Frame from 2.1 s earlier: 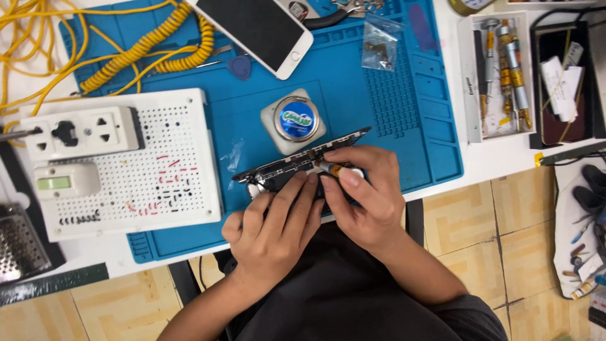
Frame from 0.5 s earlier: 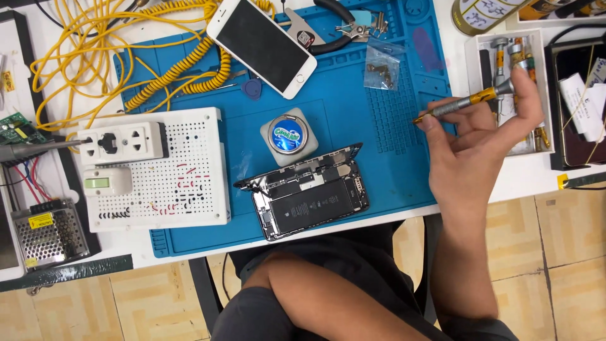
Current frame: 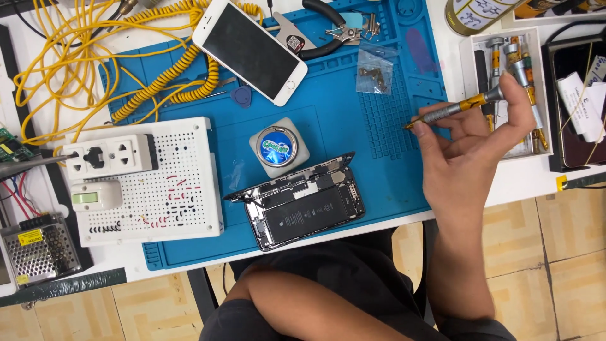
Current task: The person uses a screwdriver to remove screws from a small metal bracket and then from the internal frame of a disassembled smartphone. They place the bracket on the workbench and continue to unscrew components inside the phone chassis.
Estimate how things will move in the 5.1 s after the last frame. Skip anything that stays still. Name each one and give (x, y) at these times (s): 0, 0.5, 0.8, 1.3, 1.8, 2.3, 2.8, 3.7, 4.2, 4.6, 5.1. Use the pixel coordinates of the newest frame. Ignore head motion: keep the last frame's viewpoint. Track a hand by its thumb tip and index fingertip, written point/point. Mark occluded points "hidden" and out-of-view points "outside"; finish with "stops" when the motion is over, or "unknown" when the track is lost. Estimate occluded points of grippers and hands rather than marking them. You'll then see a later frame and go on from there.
silver and orange precision screwdriver: (454, 108) (454, 109) (468, 112) (473, 236) (470, 244) (473, 250) (473, 253) (477, 249) (480, 253) (480, 252) (485, 255)
right hand: (418, 124)/(497, 84) (420, 123)/(496, 84) (426, 123)/(521, 87) (430, 256)/(561, 205) (420, 256)/(565, 221) (424, 261)/(567, 231) (418, 254)/(565, 238) (421, 247)/(571, 239) (421, 249)/(572, 248) (421, 247)/(574, 249) (424, 249)/(581, 258)

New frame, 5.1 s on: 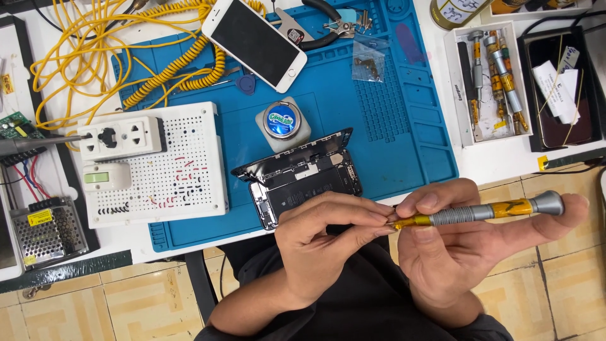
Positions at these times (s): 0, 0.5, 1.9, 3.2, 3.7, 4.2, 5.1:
silver and orange precision screwdriver: (475, 213) (473, 215) (316, 169) (306, 169) (300, 175) (308, 174) (298, 177)
left hand: (389, 231)/(379, 219) (389, 234)/(377, 221) (306, 208)/(288, 186) (304, 208)/(285, 179) stops
right hand: (421, 214)/(558, 205) (416, 216)/(552, 207) (311, 177)/(329, 162) (304, 176)/(313, 165) (305, 190)/(309, 175) (305, 186)/(322, 175) (300, 185)/(308, 180)

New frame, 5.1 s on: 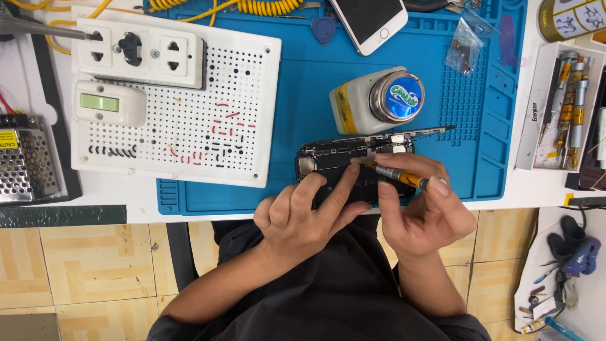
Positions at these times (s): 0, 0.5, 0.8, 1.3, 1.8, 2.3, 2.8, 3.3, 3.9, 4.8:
silver and orange precision screwdriver: (399, 175) (399, 177) (400, 174) (405, 177) (401, 176) (573, 127) (542, 106) (495, 230) (486, 240) (490, 252)
left hand: (369, 206)/(352, 166) (370, 205)/(352, 166) (370, 205)/(353, 166) (374, 209)/(358, 167) (373, 205)/(357, 168) (372, 214)/(360, 178) (372, 219)/(366, 201) (421, 283)/(408, 259) (420, 288)/(416, 264) (417, 292)/(411, 273)
right hand: (384, 182)/(431, 188) (393, 189)/(434, 192) (384, 180)/(429, 186) (385, 178)/(429, 181) (373, 174)/(418, 180) (515, 124)/outside (494, 115)/outside (475, 252)/(548, 196) (455, 253)/(553, 210) (446, 256)/(574, 238)

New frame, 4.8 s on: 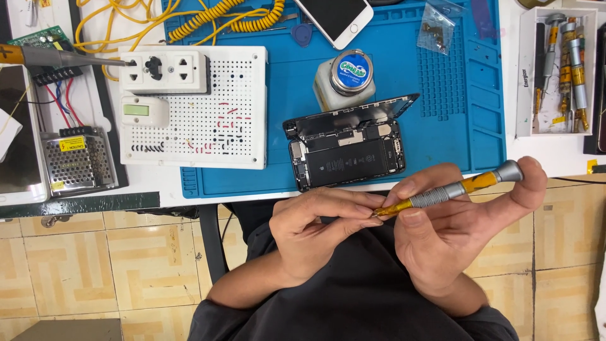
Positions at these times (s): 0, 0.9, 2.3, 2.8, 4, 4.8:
silver and orange precision screwdriver: (445, 192) (451, 189) (365, 132) (365, 133) (344, 135) (354, 135)
left hand: (374, 229)/(366, 211) (368, 221)/(339, 183) (333, 174)/(327, 160) (332, 174)/(327, 160) (332, 173)/(325, 160) (319, 239)/(327, 229)
right hand: (409, 203)/(517, 167) (414, 195)/(535, 172) (354, 140)/(392, 123) (357, 142)/(393, 124) (352, 147)/(365, 132) (356, 143)/(366, 133)

